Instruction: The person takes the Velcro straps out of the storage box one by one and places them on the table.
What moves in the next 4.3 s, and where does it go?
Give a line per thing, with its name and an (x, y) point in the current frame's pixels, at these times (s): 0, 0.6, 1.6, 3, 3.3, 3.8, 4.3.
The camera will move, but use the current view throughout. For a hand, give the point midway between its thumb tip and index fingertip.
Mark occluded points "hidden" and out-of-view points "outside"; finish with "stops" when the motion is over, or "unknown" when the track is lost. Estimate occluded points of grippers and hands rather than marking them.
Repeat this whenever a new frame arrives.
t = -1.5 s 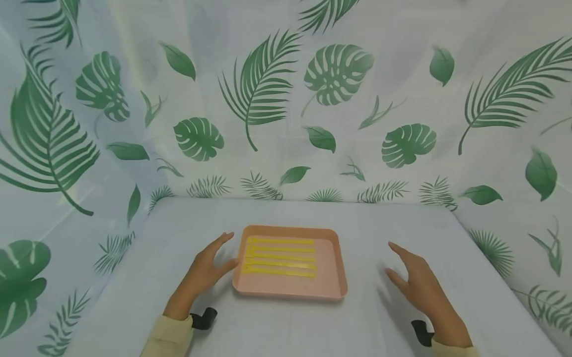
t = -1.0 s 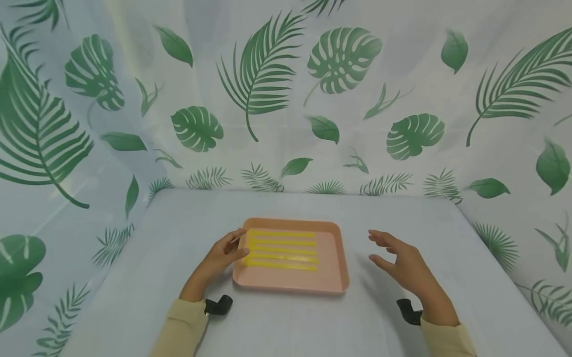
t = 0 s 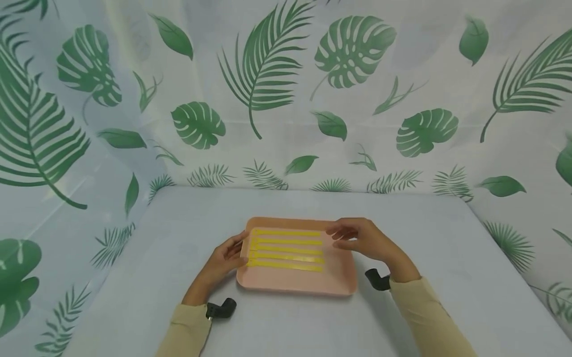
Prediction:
yellow Velcro strap: (285, 265) (285, 265) (284, 265) (299, 241) (313, 229) (330, 225) (348, 229)
right hand: (339, 238) (315, 243) (301, 263) (316, 239) (323, 229) (340, 216) (359, 217)

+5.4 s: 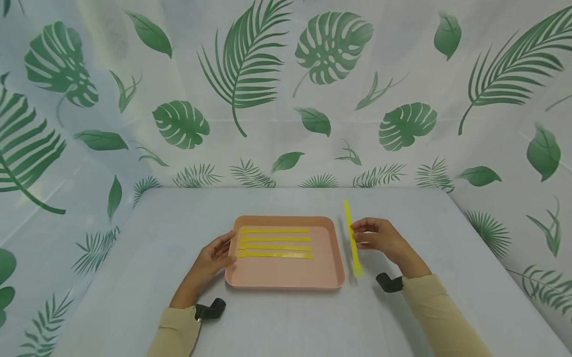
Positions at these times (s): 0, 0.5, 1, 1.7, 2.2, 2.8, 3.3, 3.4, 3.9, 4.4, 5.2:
yellow Velcro strap: (352, 238) (351, 251) (351, 255) (341, 246) stops
right hand: (360, 233) (360, 245) (360, 249) (356, 233) (340, 227) (320, 233) (301, 237) (297, 239) (285, 251) (287, 254) (292, 245)

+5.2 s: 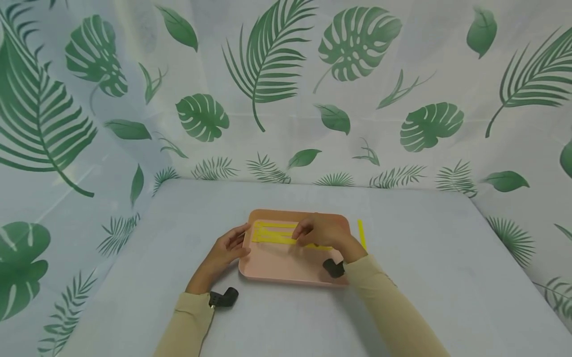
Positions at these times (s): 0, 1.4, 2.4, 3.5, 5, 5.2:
yellow Velcro strap: (293, 242) (321, 233) (349, 243) (379, 242) (383, 258) (384, 259)
right hand: (306, 241) (332, 228) (359, 240) (387, 237) (390, 254) (391, 252)

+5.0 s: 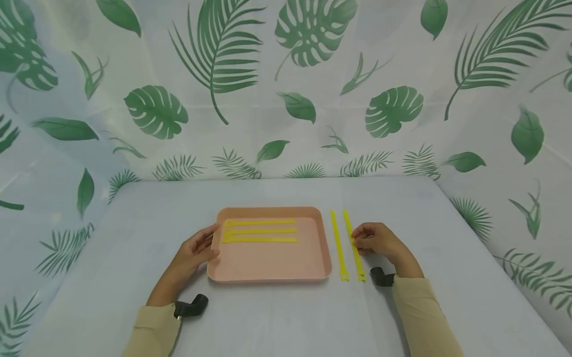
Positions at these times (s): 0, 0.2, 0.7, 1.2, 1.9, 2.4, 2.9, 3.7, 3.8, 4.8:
yellow Velcro strap: (260, 240) (260, 240) (260, 240) (260, 240) (260, 240) (260, 240) (260, 240) (260, 240) (260, 240) (272, 226)
right hand: (362, 242) (363, 240) (355, 220) (337, 216) (305, 206) (280, 214) (274, 229) (274, 237) (273, 237) (284, 226)

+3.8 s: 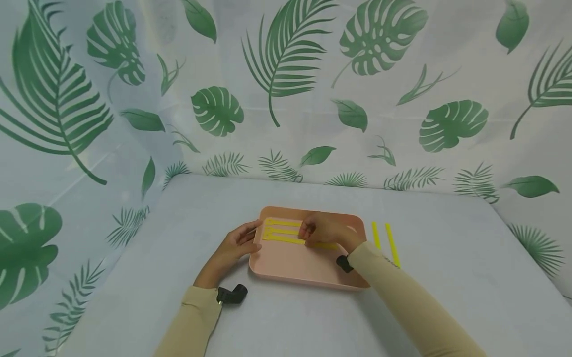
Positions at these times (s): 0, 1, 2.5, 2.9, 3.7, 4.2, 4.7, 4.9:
yellow Velcro strap: (299, 242) (314, 230) (347, 223) (361, 221) (392, 227) (412, 239) (431, 252) (434, 255)
right hand: (314, 240) (327, 231) (354, 217) (364, 217) (391, 219) (406, 227) (420, 238) (421, 241)

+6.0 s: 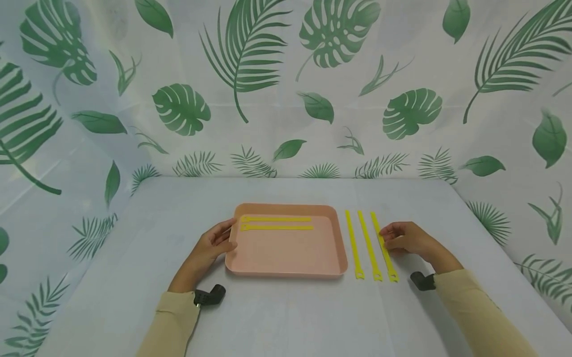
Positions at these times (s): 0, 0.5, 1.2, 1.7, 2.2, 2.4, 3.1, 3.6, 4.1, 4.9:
yellow Velcro strap: (384, 247) (374, 258) stops
right hand: (392, 240) (392, 234) (372, 218) (355, 211) (337, 205) (331, 203) (308, 205) (298, 210) (291, 217) (291, 224)

